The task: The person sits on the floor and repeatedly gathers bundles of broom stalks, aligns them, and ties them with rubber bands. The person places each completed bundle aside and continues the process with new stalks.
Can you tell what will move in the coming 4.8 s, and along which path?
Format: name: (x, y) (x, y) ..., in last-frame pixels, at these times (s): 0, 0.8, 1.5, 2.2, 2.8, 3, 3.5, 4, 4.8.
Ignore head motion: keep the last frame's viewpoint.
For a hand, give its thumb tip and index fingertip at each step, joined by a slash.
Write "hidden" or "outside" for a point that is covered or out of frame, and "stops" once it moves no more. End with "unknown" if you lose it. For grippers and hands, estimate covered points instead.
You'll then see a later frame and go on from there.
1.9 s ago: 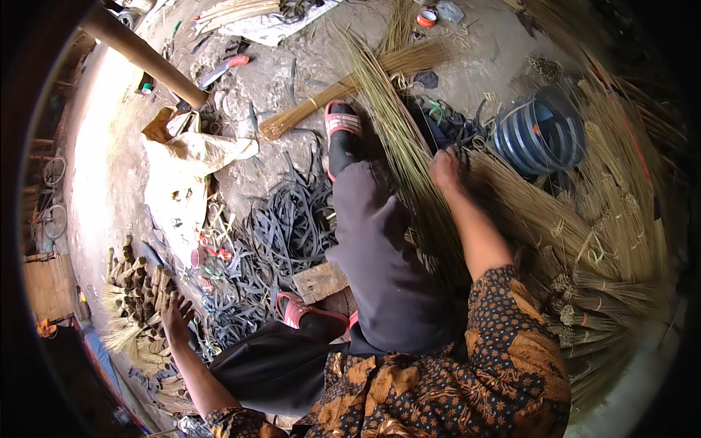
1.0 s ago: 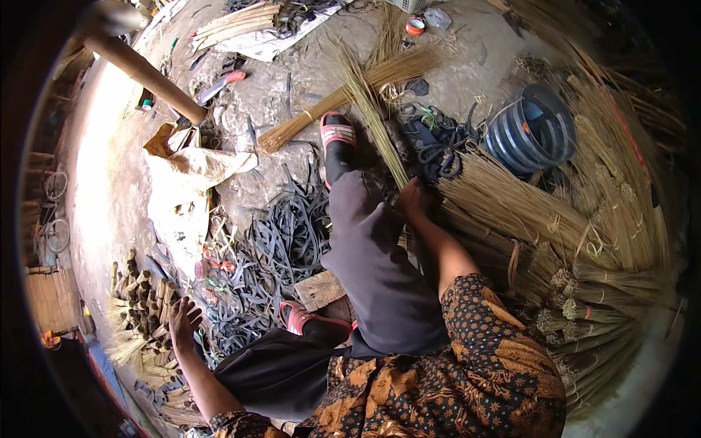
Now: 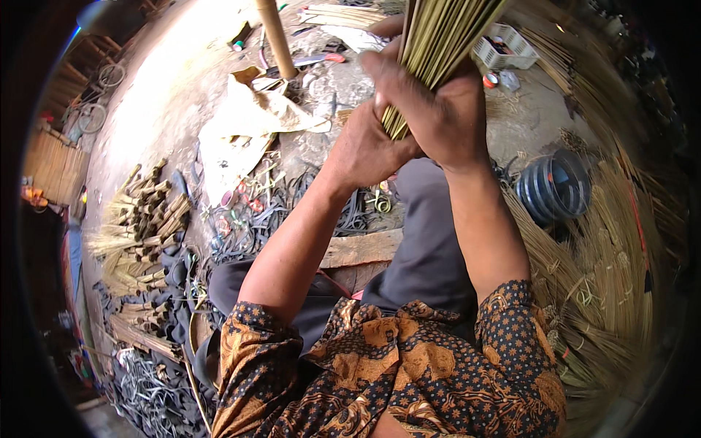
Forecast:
greenish bundle of broom stalks: (433, 44) (384, 84) (355, 108) (315, 126) (367, 120) (382, 126) (378, 133) (372, 129) (432, 98)
left hand: (426, 141)/(413, 101) (382, 193)/(371, 183) (365, 204)/(363, 188) (375, 220)/(369, 204) (384, 218)/(380, 202) (386, 224)/(385, 210) (386, 224)/(382, 209) (393, 232)/(390, 220) (411, 232)/(406, 228)
right hand: (371, 64)/(372, 37) (323, 126)/(316, 116) (316, 172)/(312, 161) (335, 211)/(332, 203) (352, 211)/(354, 198) (357, 213)/(354, 204) (359, 221)/(357, 210) (360, 219)/(360, 208) (386, 166)/(378, 164)

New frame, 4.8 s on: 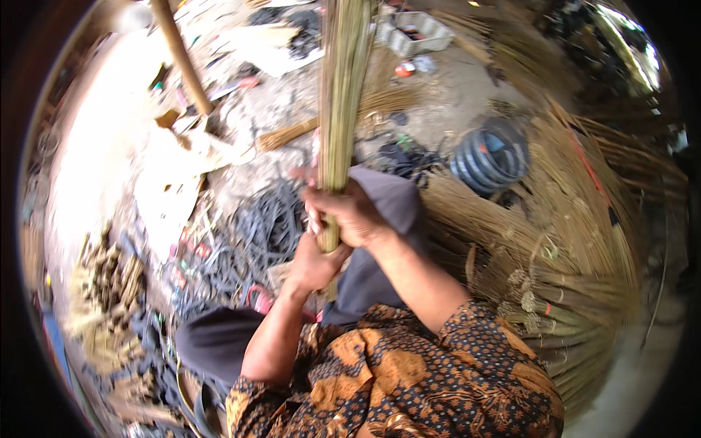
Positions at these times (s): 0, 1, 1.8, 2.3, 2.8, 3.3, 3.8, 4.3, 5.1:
greenish bundle of broom stalks: (341, 104) (381, 86) (210, 125) (199, 146) (202, 144) (207, 145) (227, 142) (248, 136) (295, 164)
black rubber strip: hidden hidden hidden hidden (307, 211) (302, 211) (248, 239) (216, 219) (267, 242)
left hand: (351, 244)/(345, 242) (348, 235)/(337, 221) (215, 208)/(206, 203) (198, 222)/(187, 224) (199, 223)/(189, 225) (200, 222)/(189, 225) (217, 219)/(206, 226) (227, 223)/(211, 218) (276, 271)/(270, 261)
right hand: (304, 188)/(297, 187) (324, 155)/(320, 162) (297, 201)/(300, 203) (303, 213)/(306, 217) (309, 214)/(305, 205) (302, 210)/(303, 207) (257, 236)/(257, 240) (233, 230)/(234, 234) (276, 227)/(271, 225)

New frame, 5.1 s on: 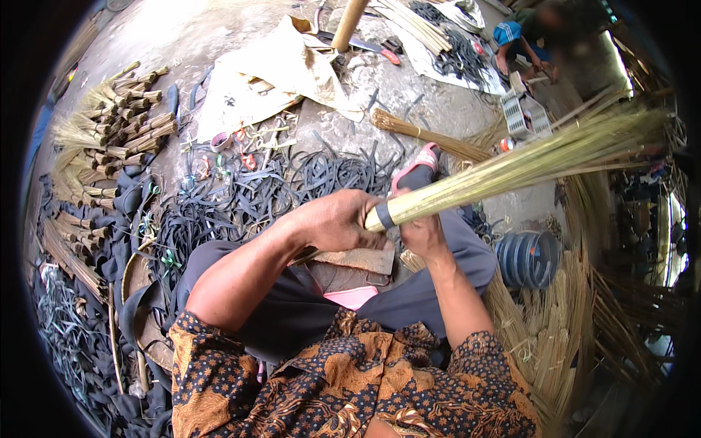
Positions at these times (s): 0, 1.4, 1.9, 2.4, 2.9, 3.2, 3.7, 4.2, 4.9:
greenish bundle of broom stalks: (476, 183) (438, 128) (479, 186) (446, 140) (432, 130) (450, 139) (465, 136) (439, 120) (475, 157)
black rubber strip: (384, 215) (362, 195) (387, 229) (360, 169) (359, 179) (379, 186) (384, 178) (379, 179) (387, 191)
left hand: (390, 248)/(380, 233) (354, 182)/(350, 171) (396, 267)/(394, 260) (356, 191)/(348, 185) (348, 180)/(338, 163) (373, 204)/(362, 190) (384, 206)/(372, 185) (376, 173)/(356, 171) (387, 205)/(375, 190)
right hand: (394, 207)/(389, 201) (379, 233)/(376, 241) (393, 214)/(388, 201) (358, 166)/(361, 170) (368, 201)/(363, 209) (393, 206)/(385, 198) (395, 189)/(385, 183) (408, 224)/(408, 240) (412, 203)/(415, 175)

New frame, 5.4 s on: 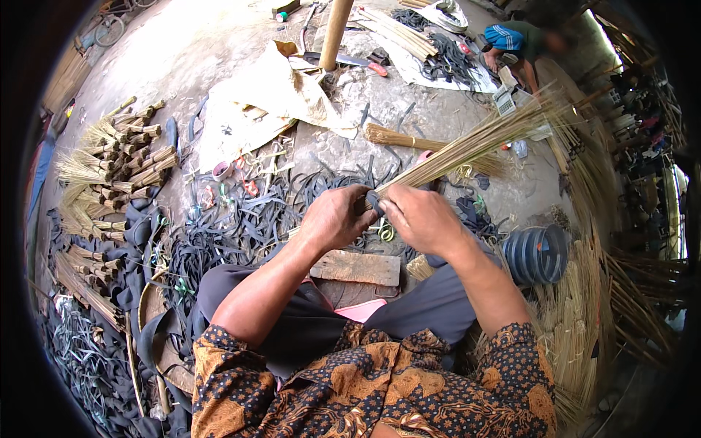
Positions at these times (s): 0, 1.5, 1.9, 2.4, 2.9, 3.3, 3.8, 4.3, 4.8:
greenish bundle of broom stalks: (444, 161) (429, 102) (380, 87) (390, 79) (444, 103) (396, 110) (291, 106) (294, 159) (300, 147)
black rubber strip: (372, 201) (375, 180) hidden hidden hidden hidden (361, 232) (323, 210) (292, 193)
left hand: (376, 215)/(364, 196) (378, 189)/(380, 187) (404, 174)/(394, 167) (436, 186)/(416, 196) (458, 217)/(443, 218) (434, 205)/(418, 215) (358, 172)/(352, 176) (344, 230)/(336, 244) (379, 220)/(366, 215)
right hand: (388, 204)/(393, 201) (398, 190)/(404, 176) (344, 251)/(352, 235) (367, 255)/(373, 248) (378, 270)/(380, 266) (367, 275)/(372, 274) (401, 241)/(393, 240) (390, 245)/(387, 251) (374, 265)/(381, 248)

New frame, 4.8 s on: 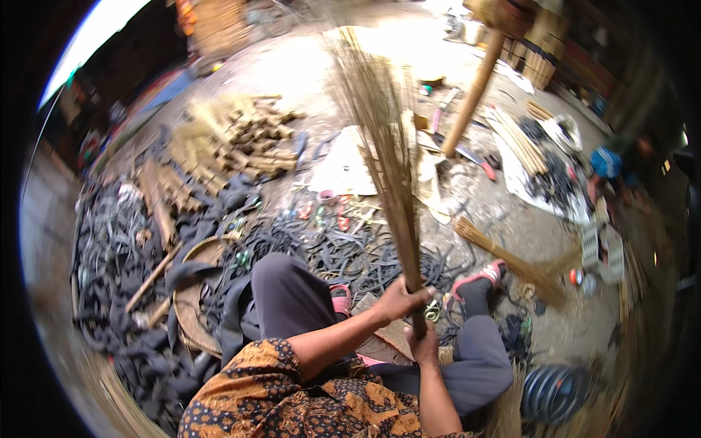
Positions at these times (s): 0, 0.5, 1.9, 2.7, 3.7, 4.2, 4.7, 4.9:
greenish bundle of broom stalks: (396, 208) (335, 162) hidden hidden hidden hidden hidden hidden
black rubber strip: (372, 235) (360, 218) hidden hidden hidden hidden hidden hidden
straw-colored bundle of broom stalks: hidden hidden hidden hidden outside (520, 270) (446, 219) (453, 216)
pale straw tie: hidden hidden hidden hidden hidden (460, 369) (427, 342) (426, 329)
left hand: (429, 293)/(421, 285) (370, 232)/(362, 229) (381, 196)/(379, 195) (411, 201)/(405, 205) (404, 203)/(404, 207) (505, 317)/(506, 312) (463, 259)/(461, 268) (467, 256)/(458, 270)
right hand: (406, 332)/(420, 321) (432, 321)/(444, 314) (533, 415)/(531, 411) unknown

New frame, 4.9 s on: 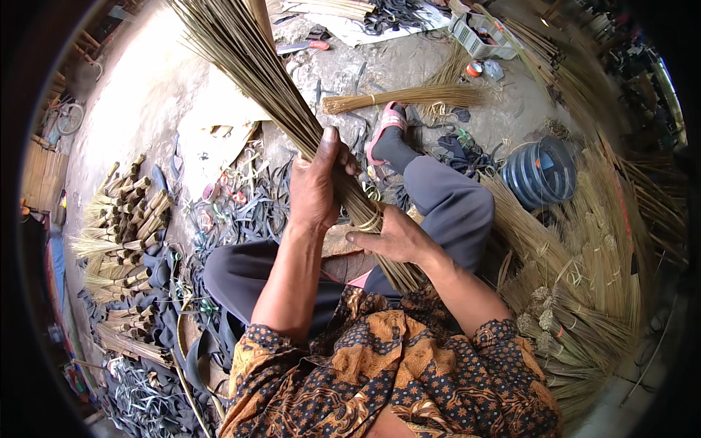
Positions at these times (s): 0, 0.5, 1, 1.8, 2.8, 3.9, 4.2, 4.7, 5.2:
straw-colored bundle of broom stalks: (290, 109) (437, 90) (247, 119) (341, 166) (343, 184) (328, 175) (320, 139) (343, 128) (462, 113)
thin bunch of broom stalks: hidden hidden hidden hidden hidden (422, 123) (516, 124) (456, 137) hidden
pale straw tie: (369, 222) (412, 136) hidden hidden hidden hidden hidden hidden hidden
left hand: (332, 131)/(339, 149) (397, 217)/(391, 187) (154, 218)/(150, 215) (368, 214)/(364, 220) (356, 228)/(357, 230) (346, 222)/(339, 231) (343, 210)/(336, 219) (362, 205)/(350, 211) (406, 207)/(390, 187)
right hand: (352, 238)/(355, 220) (387, 127)/(394, 115) (548, 145)/(532, 142) (370, 204)/(368, 213) (351, 218)/(356, 218) (417, 159)/(423, 168) (500, 154)/(505, 158) (477, 179)/(489, 178) (411, 136)/(395, 136)

